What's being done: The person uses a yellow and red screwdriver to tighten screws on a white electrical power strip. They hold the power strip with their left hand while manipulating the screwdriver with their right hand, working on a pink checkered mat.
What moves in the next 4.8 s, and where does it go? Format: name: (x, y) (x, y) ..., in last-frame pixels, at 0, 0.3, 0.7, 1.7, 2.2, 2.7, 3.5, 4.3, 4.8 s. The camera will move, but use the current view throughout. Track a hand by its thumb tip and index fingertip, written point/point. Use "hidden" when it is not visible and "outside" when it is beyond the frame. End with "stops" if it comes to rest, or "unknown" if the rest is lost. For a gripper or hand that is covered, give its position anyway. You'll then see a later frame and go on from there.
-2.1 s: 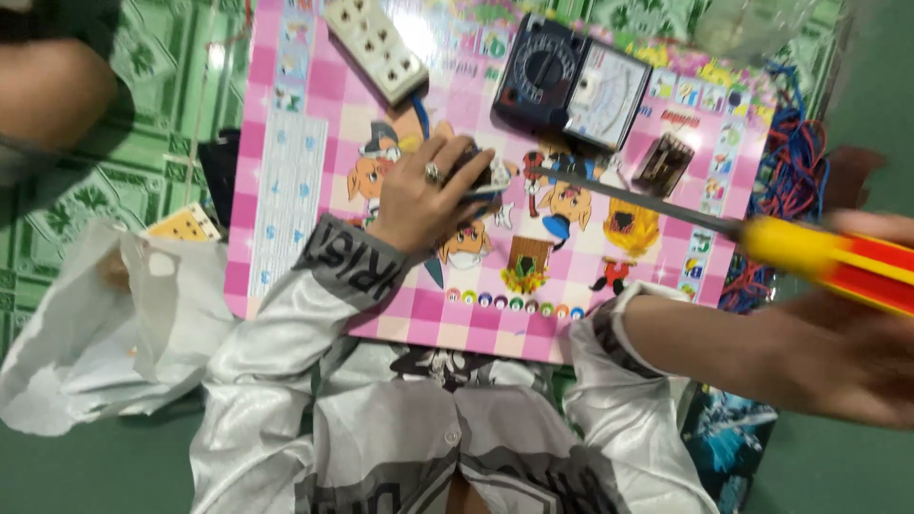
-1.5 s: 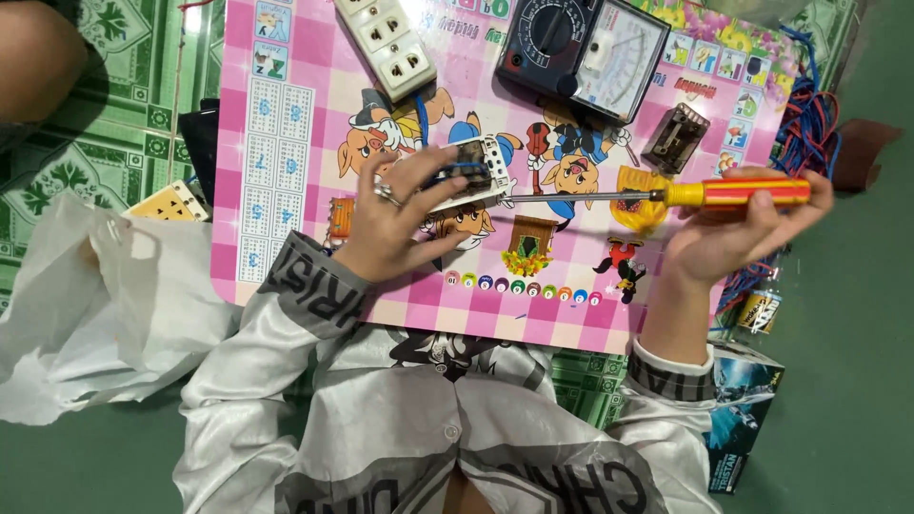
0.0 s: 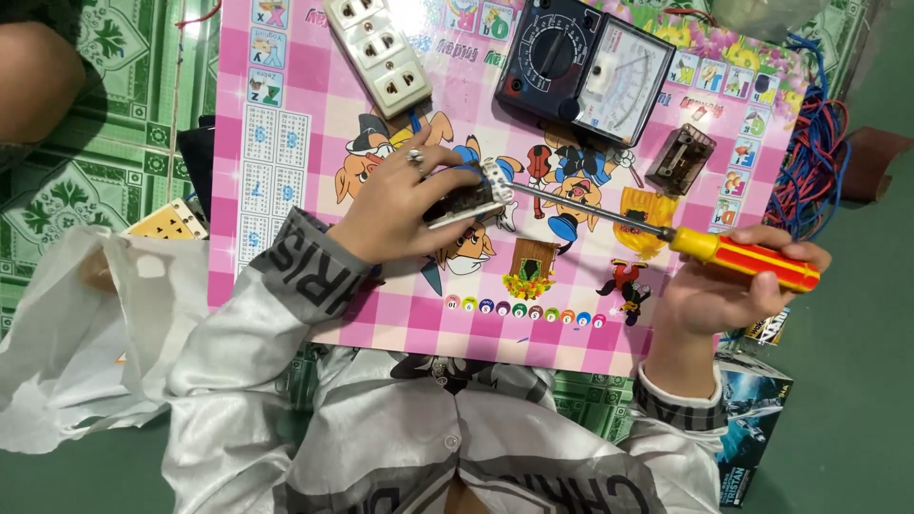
yellow and red screwdriver: (685, 241) (806, 258) (722, 273) (672, 235) (663, 241) (655, 233) (641, 227) (655, 239) (657, 239)
small white open electrical switch: (468, 194) (508, 152) (499, 165) (491, 169) stops
white three-socket power strip: (377, 51) (375, 28) (390, 26) stops
left hand: (475, 215)/(475, 177) (514, 170)/(528, 124) (504, 189)/(521, 138) (498, 193)/(518, 141) (500, 194)/(517, 144) stops
right hand: (769, 272)/(785, 256) outside/(907, 263) (793, 332)/(819, 266) (700, 253)/(784, 250) (657, 284)/(773, 283) (652, 287)/(758, 262) (621, 291)/(809, 306) (736, 314)/(842, 282) (749, 336)/(798, 287)

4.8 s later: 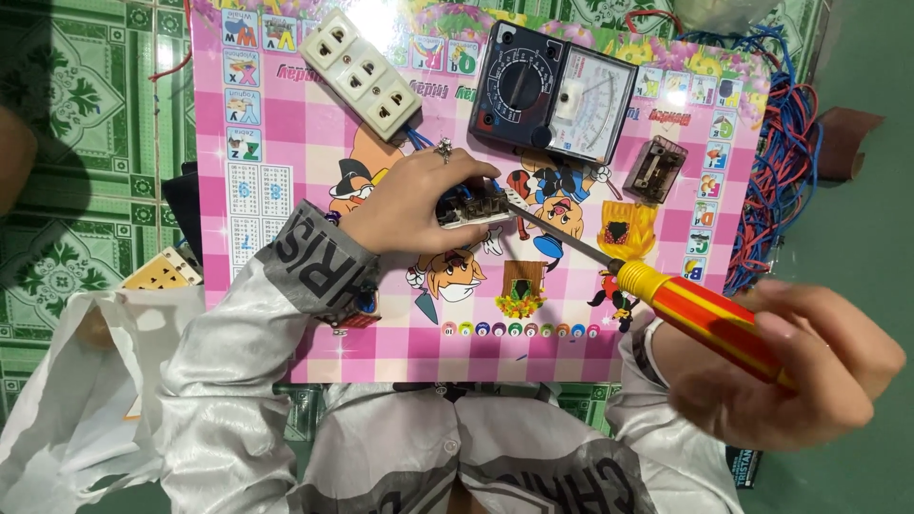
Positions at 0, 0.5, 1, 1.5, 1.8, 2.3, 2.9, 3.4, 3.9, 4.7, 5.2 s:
yellow and red screwdriver: (644, 281) (643, 286) (628, 302) (639, 289) (637, 293) (643, 286) (641, 290) (647, 281) (645, 271) (643, 270) (656, 271)
right hand: (738, 377)/(780, 322) (686, 322)/(789, 362) (671, 361)/(731, 357) (660, 337)/(756, 356) (661, 332)/(749, 355) (699, 338)/(789, 346) (678, 329)/(796, 349) (693, 312)/(854, 319) (734, 353)/(802, 309) (724, 334)/(813, 315) (724, 316)/(813, 304)

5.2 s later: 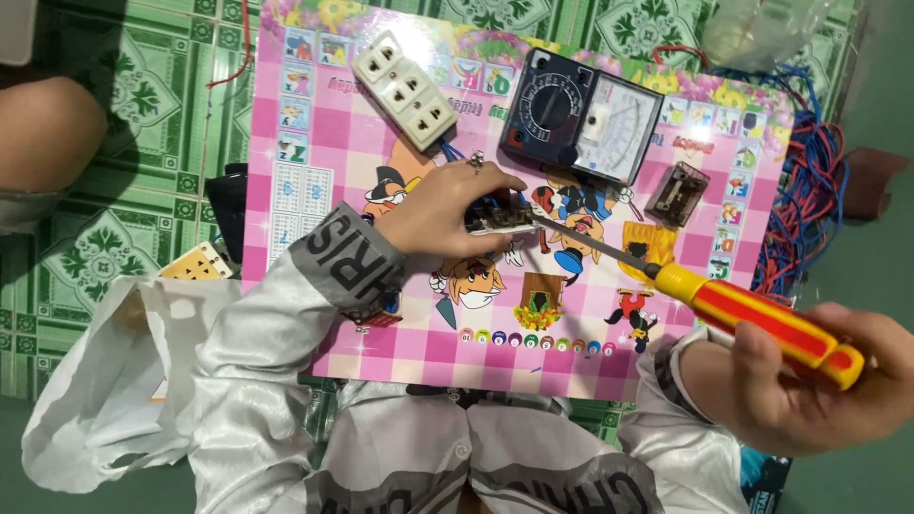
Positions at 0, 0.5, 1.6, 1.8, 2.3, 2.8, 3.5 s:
yellow and red screwdriver: (681, 284) (672, 295) (630, 243) (625, 240) (623, 241) (624, 243) (616, 229)
left hand: (508, 237)/(522, 188) (512, 237)/(524, 192) (513, 239)/(527, 191) (511, 241)/(526, 189) (513, 239)/(527, 190) (517, 237)/(528, 185) (518, 224)/(519, 169)
right hand: (749, 331)/(839, 323) (730, 343)/(826, 359) (547, 241)/(545, 215) (547, 242)/(541, 213) (551, 246)/(543, 217) (547, 242)/(549, 207) (567, 208)/(570, 209)

